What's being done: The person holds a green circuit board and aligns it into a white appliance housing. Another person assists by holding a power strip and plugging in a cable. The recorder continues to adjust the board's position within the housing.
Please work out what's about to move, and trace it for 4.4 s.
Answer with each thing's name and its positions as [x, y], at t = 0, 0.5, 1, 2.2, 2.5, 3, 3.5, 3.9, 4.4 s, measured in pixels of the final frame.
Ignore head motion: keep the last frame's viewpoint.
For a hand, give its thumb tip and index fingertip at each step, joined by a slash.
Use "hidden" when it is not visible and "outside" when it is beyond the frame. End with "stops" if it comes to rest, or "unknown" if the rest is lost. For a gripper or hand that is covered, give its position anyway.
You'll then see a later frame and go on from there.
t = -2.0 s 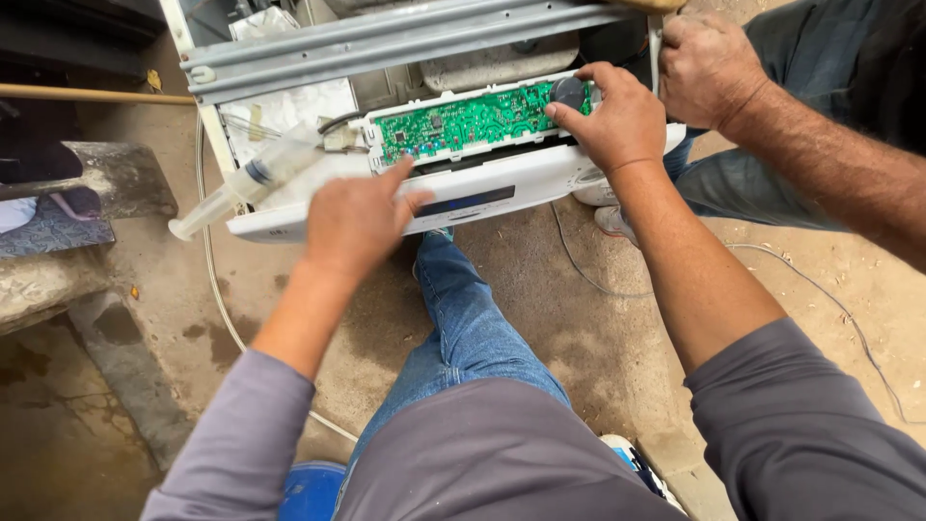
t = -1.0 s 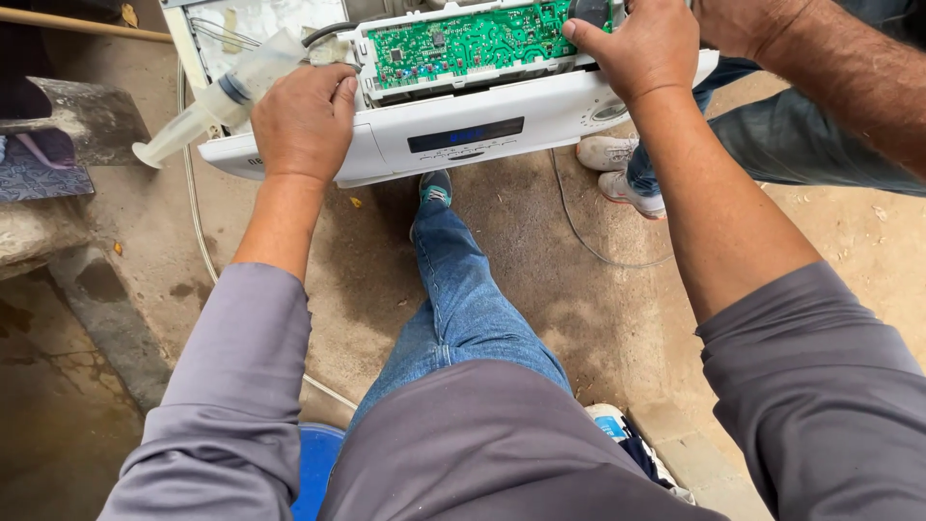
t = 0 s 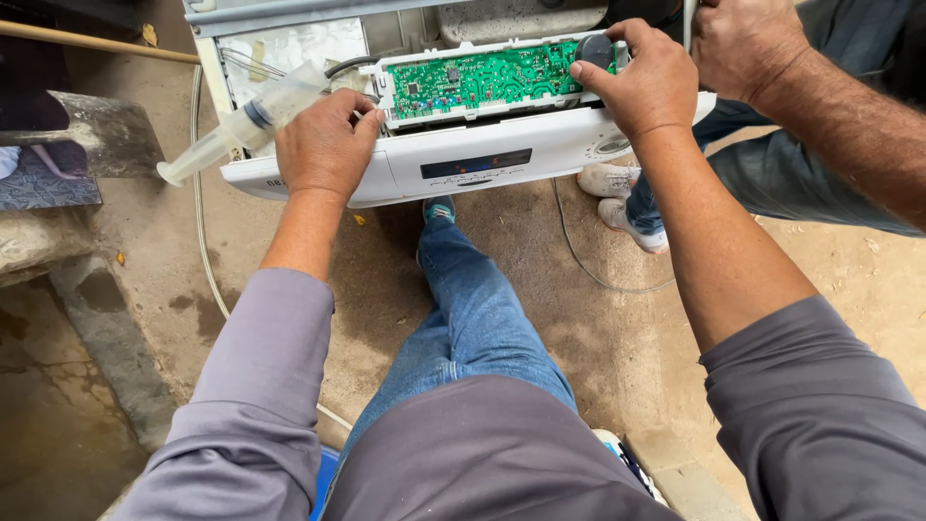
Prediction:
right hand: [580, 68]/[615, 41] [583, 79]/[614, 44] [582, 89]/[608, 47] [580, 74]/[605, 34] [581, 73]/[607, 34] stops

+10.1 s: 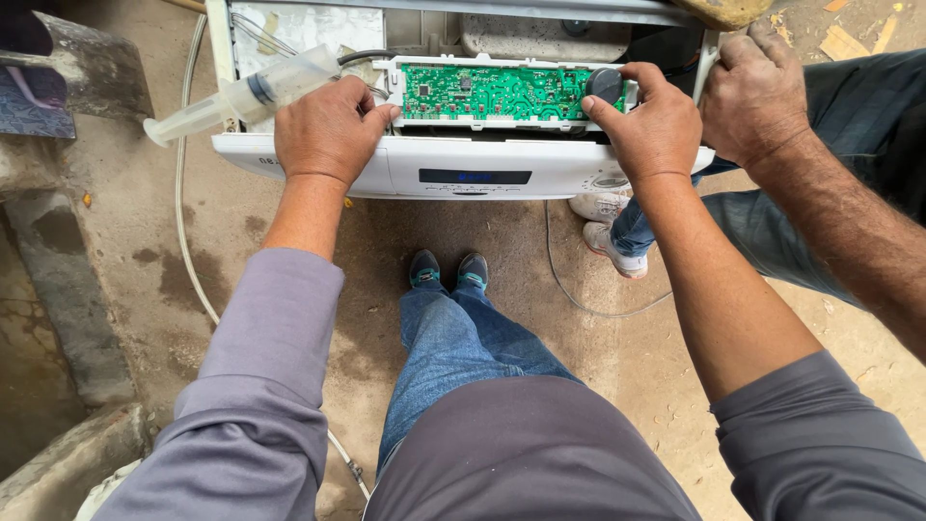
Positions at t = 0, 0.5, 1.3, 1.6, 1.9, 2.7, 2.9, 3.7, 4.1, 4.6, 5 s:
left hand: [393, 103]/[364, 117] [391, 102]/[361, 118] [390, 103]/[361, 119] [390, 102]/[361, 119] [391, 104]/[361, 119] [389, 101]/[361, 119] [386, 96]/[360, 115] [485, 176]/[455, 110] [505, 170]/[454, 108] [510, 142]/[444, 99] [514, 140]/[444, 119]

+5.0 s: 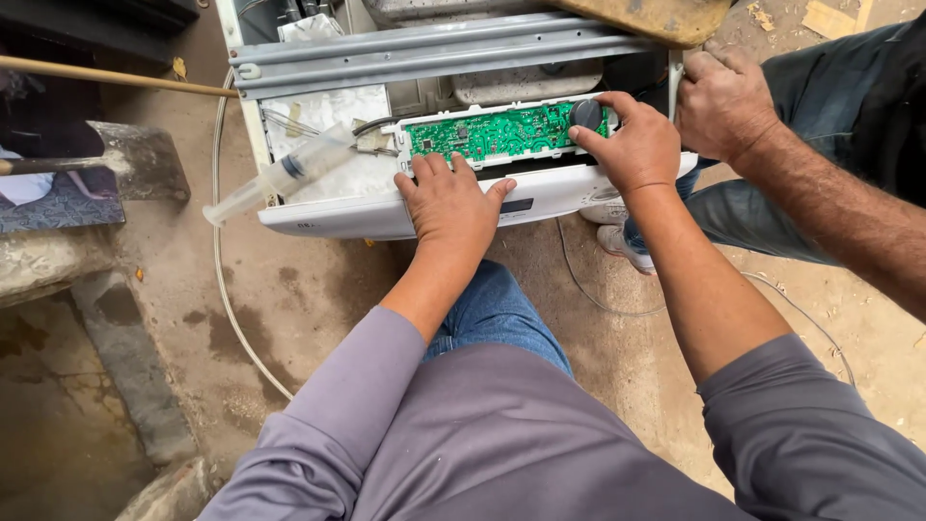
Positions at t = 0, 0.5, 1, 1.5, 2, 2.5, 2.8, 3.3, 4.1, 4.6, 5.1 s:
left hand: [511, 177]/[450, 171] [508, 180]/[445, 162] [508, 181]/[444, 161] [508, 182]/[445, 161] [509, 181]/[446, 160] [510, 180]/[445, 160] [510, 181]/[445, 160] [433, 204]/[392, 174] [407, 205]/[385, 177] stops

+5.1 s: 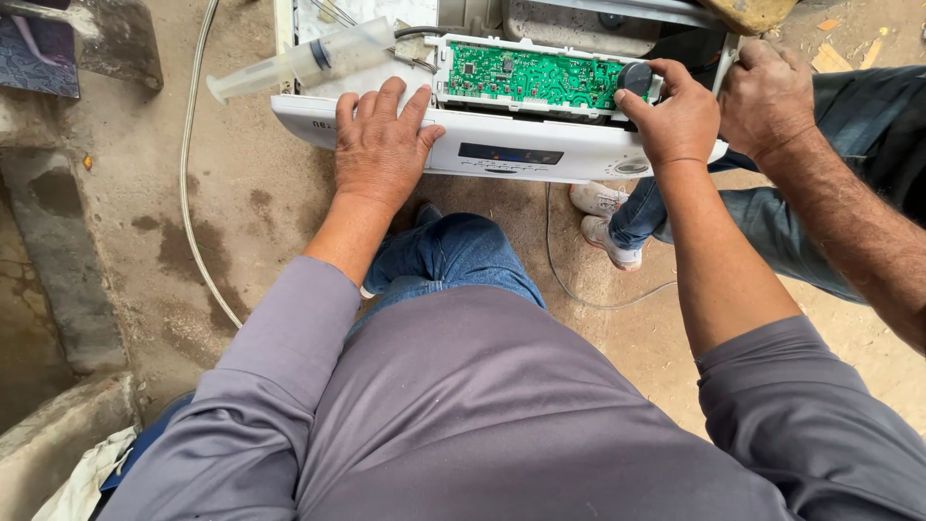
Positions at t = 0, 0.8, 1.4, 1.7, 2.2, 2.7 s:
right hand: [625, 97]/[650, 68] [626, 93]/[652, 66] [623, 83]/[656, 70] [623, 84]/[657, 66] [625, 81]/[664, 75] [627, 82]/[670, 72]

